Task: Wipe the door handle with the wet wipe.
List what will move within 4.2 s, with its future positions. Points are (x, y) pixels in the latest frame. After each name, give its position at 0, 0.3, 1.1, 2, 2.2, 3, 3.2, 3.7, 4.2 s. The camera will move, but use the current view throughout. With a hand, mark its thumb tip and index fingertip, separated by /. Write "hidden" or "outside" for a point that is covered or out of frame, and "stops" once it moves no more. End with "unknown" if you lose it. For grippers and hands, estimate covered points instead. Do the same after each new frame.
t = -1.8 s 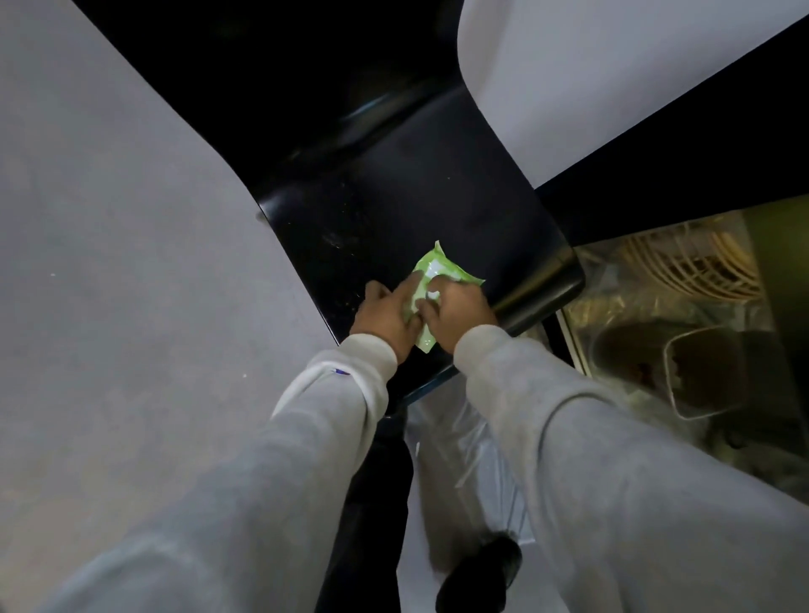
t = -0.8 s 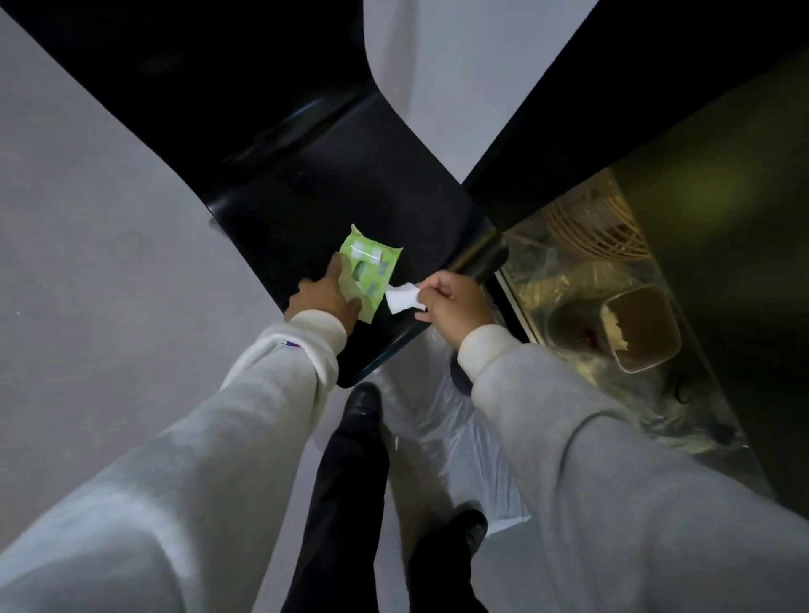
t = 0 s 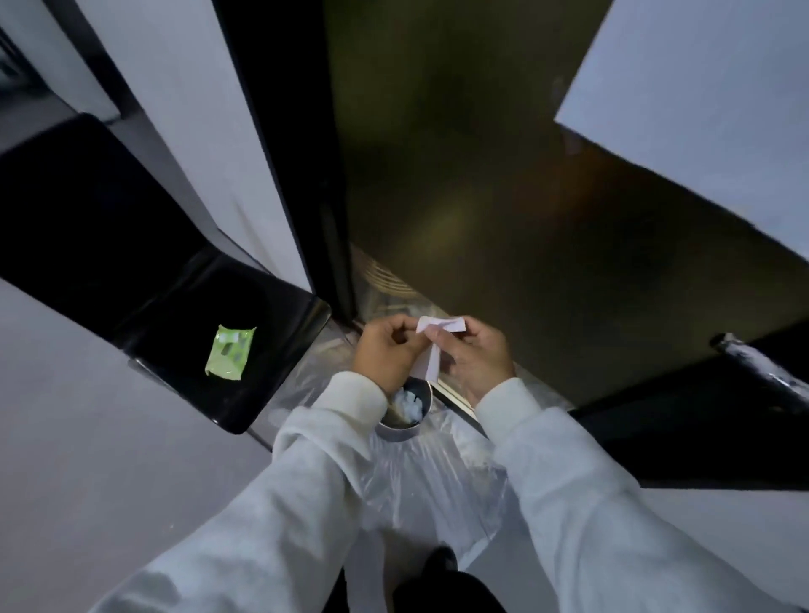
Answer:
white wet wipe: (436, 339) (532, 348) (619, 354) (729, 371) (728, 373) (717, 366) (720, 366) (727, 370) (731, 377)
left hand: (429, 337)/(429, 338) (512, 333)/(526, 333) (612, 319)/(615, 343) (725, 341)/(730, 337) (728, 342)/(743, 325) (751, 327)/(736, 344) (745, 331)/(738, 343) (740, 331)/(745, 340) (755, 335)/(762, 343)
right hand: (424, 333)/(431, 332) (546, 348)/(538, 340) (627, 342)/(609, 339) (803, 443)/(790, 428) outside outside outside outside outside

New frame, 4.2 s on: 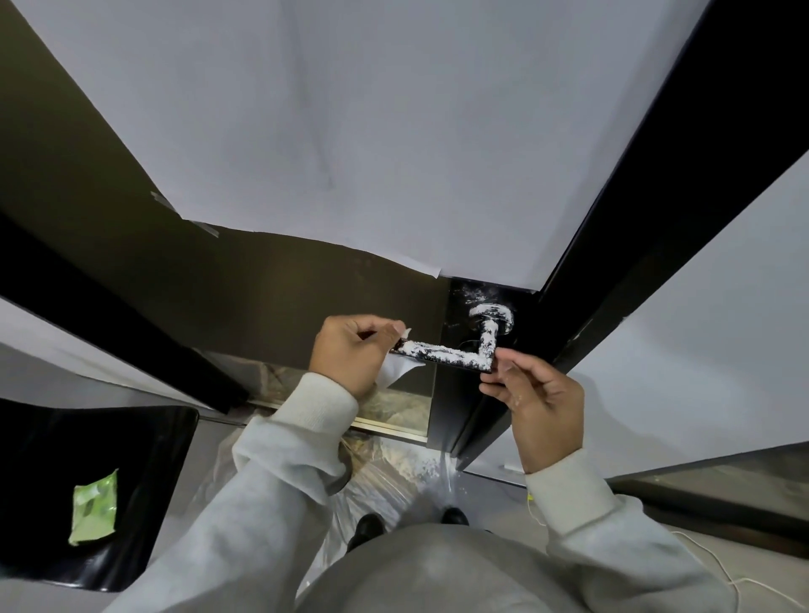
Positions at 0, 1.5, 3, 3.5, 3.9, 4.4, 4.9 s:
white wet wipe: (396, 361) (384, 353) (394, 341) (386, 347) (392, 356) (398, 359) (362, 353)
left hand: (400, 321)/(404, 326) (371, 326)/(383, 322) (414, 341)/(401, 327) (387, 321)/(394, 328) (371, 338)/(389, 332) (396, 353)/(384, 330) (344, 335)/(366, 335)

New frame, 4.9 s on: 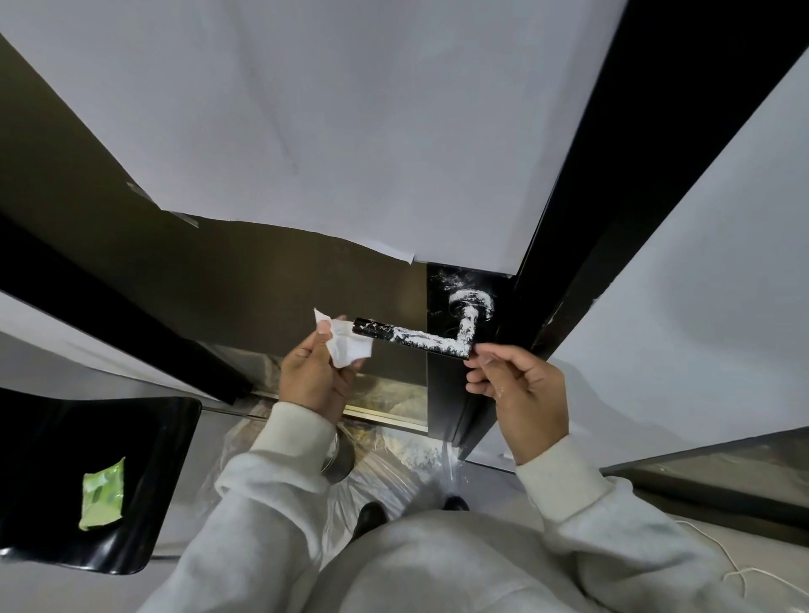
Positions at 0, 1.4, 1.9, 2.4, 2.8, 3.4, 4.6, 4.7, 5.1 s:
white wet wipe: (344, 341) (403, 337) (401, 325) (378, 341) (399, 357) (421, 338) (394, 330) (401, 330) (417, 318)
left hand: (326, 324)/(347, 323) (404, 321)/(401, 335) (402, 306)/(384, 337) (386, 313)/(389, 331) (376, 349)/(398, 346) (416, 327)/(424, 339) (386, 328)/(394, 317) (391, 331)/(395, 319) (411, 306)/(419, 319)

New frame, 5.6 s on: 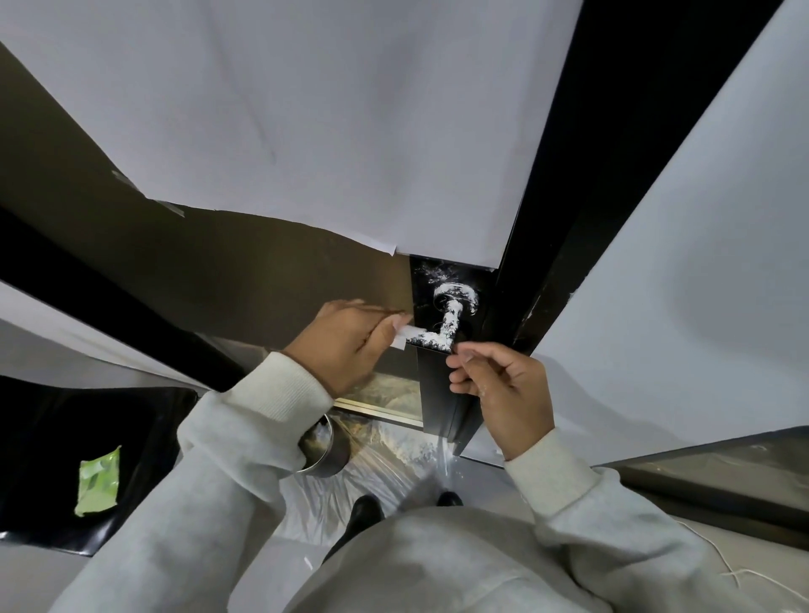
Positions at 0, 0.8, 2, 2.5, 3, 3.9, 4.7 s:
white wet wipe: (406, 335) (394, 342) (392, 357) (384, 370) (422, 335) (420, 341) (425, 400)
left hand: (403, 318)/(413, 317) (409, 329)/(415, 330) (389, 337)/(396, 317) (375, 363)/(388, 354) (399, 338)/(410, 321) (418, 333)/(422, 336) (411, 395)/(420, 380)
right hand: (466, 357)/(455, 348) (470, 361)/(457, 348) (462, 361)/(454, 348) (465, 361)/(454, 344) (468, 360)/(457, 348) (466, 360)/(454, 348) (424, 392)/(423, 376)

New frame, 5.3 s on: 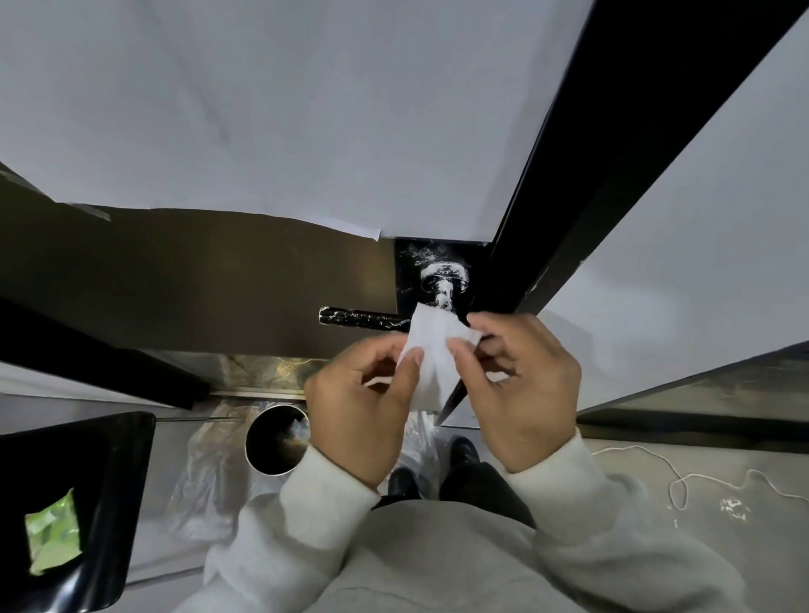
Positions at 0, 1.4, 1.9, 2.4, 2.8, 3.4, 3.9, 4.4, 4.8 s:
white wet wipe: (436, 351) (444, 336) (421, 336) (434, 352) (435, 316) (433, 372) (429, 342) (422, 293) (438, 318)
left hand: (415, 351)/(416, 343) (375, 288)/(396, 289) (368, 286)/(395, 281) (367, 286)/(392, 276) (374, 287)/(398, 276) (369, 293)/(401, 281) (368, 292)/(399, 274) (348, 282)/(376, 256) (362, 282)/(389, 261)
right hand: (459, 338)/(469, 321) (450, 338)/(449, 321) (431, 313)/(450, 327) (443, 328)/(452, 328) (444, 319)/(457, 300) (440, 355)/(438, 342) (441, 327)/(442, 312) (426, 321)/(404, 306) (451, 337)/(440, 319)

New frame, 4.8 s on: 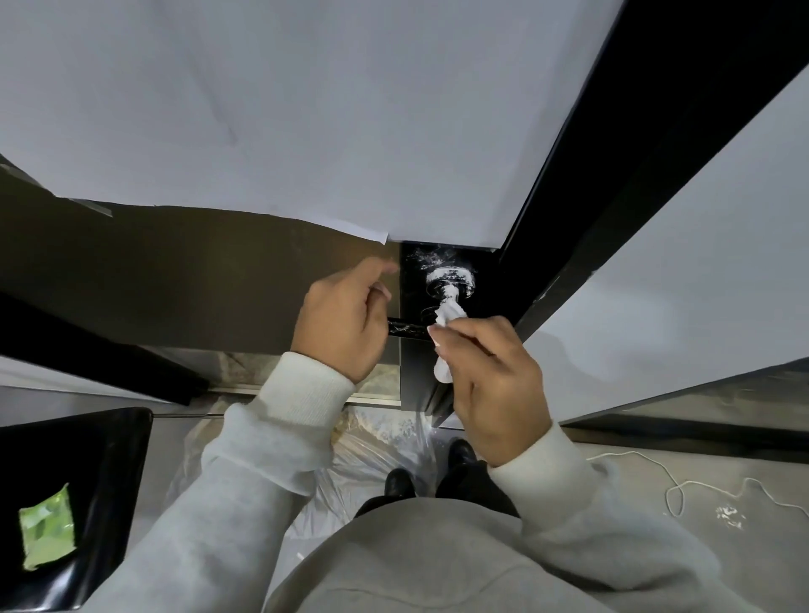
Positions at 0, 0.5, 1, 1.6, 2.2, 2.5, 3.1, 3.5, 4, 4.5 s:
white wet wipe: (446, 325) (448, 293) (433, 331) (443, 336) (442, 347) (440, 319) (448, 317) (436, 322) (435, 334) (463, 313)
left hand: (370, 287)/(397, 266) (385, 296)/(402, 295) (388, 309)/(395, 322) (388, 310)/(398, 320) (384, 311)/(400, 314) (385, 309)/(401, 304) (382, 309)/(399, 300) (382, 307)/(402, 290) (378, 309)/(400, 290) (374, 308)/(396, 290)
right hand: (458, 344)/(448, 325) (448, 316)/(441, 309) (456, 301)/(439, 302) (442, 321)/(452, 310) (454, 327)/(453, 322) (451, 306)/(424, 296) (434, 299)/(434, 304) (456, 296)/(439, 299) (448, 306)/(438, 301) (452, 304)/(461, 295)

